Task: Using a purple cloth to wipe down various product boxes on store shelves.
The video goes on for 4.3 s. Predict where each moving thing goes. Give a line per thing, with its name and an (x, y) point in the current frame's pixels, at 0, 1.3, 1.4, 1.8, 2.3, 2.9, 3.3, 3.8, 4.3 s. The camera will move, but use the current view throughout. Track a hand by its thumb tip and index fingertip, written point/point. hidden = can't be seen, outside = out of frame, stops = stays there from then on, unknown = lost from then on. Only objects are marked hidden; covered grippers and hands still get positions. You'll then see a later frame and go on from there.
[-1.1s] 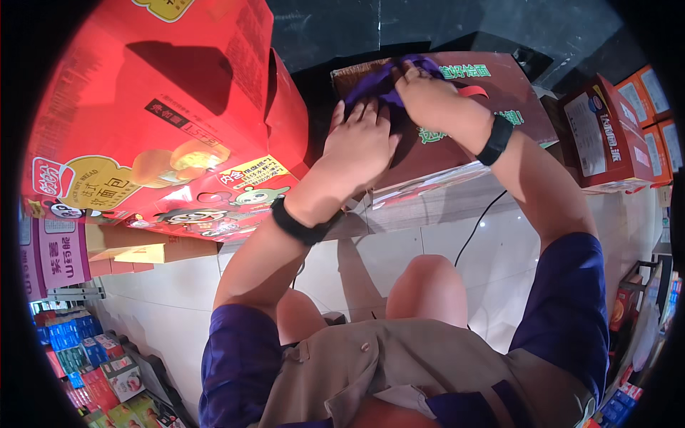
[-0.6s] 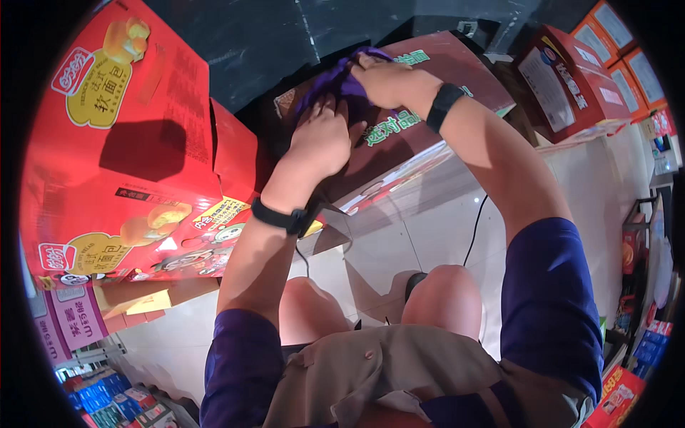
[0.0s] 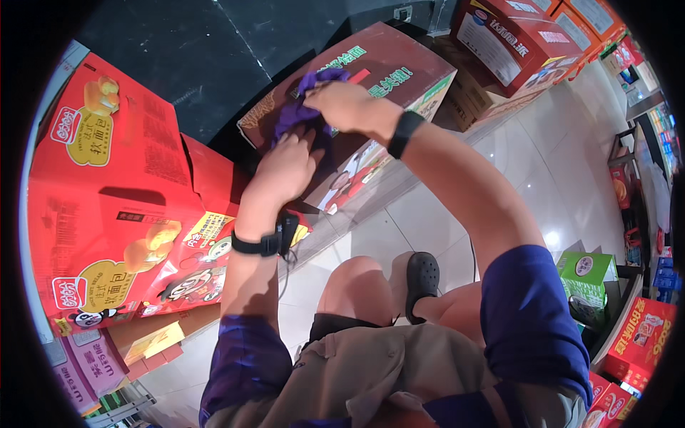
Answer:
purple cloth: (303, 102) (407, 71) (394, 80) (390, 60) (339, 66) (386, 67) (385, 97) (431, 96) (402, 117)
left hand: (316, 151)/(308, 132) (405, 122)/(397, 91) (388, 145)/(380, 108) (401, 106)/(386, 79) (413, 120)/(390, 85) (402, 114)/(390, 87) (369, 142)/(373, 130) (431, 125)/(431, 121) (398, 149)/(397, 147)
right hand: (327, 109)/(308, 105) (416, 77)/(419, 57) (395, 90)/(391, 72) (402, 61)/(403, 45) (339, 74)/(309, 75) (398, 61)/(390, 42) (393, 119)/(380, 99) (430, 94)/(444, 89) (389, 122)/(416, 110)

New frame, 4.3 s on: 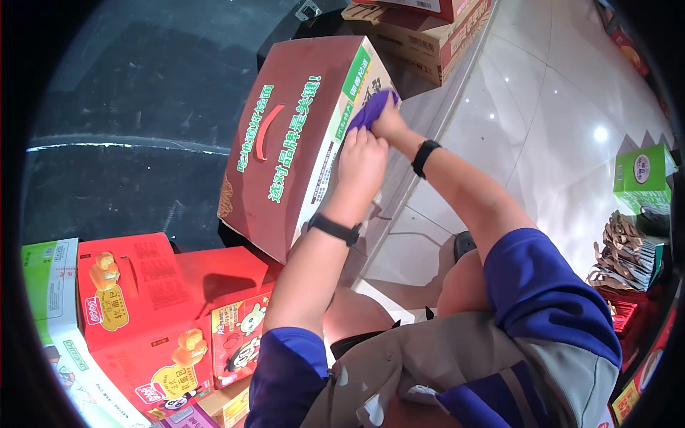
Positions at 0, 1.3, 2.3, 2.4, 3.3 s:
purple cloth: (369, 110) (341, 209) (345, 242) (351, 237) (380, 210)
left hand: (376, 150)/(374, 148) (344, 240)/(341, 232) (336, 254)/(332, 246) (344, 246)/(341, 241) (395, 233)/(390, 226)
right hand: (365, 119)/(387, 91) (350, 210)/(350, 193) (350, 244)/(350, 230) (356, 238)/(356, 225) (397, 210)/(386, 206)

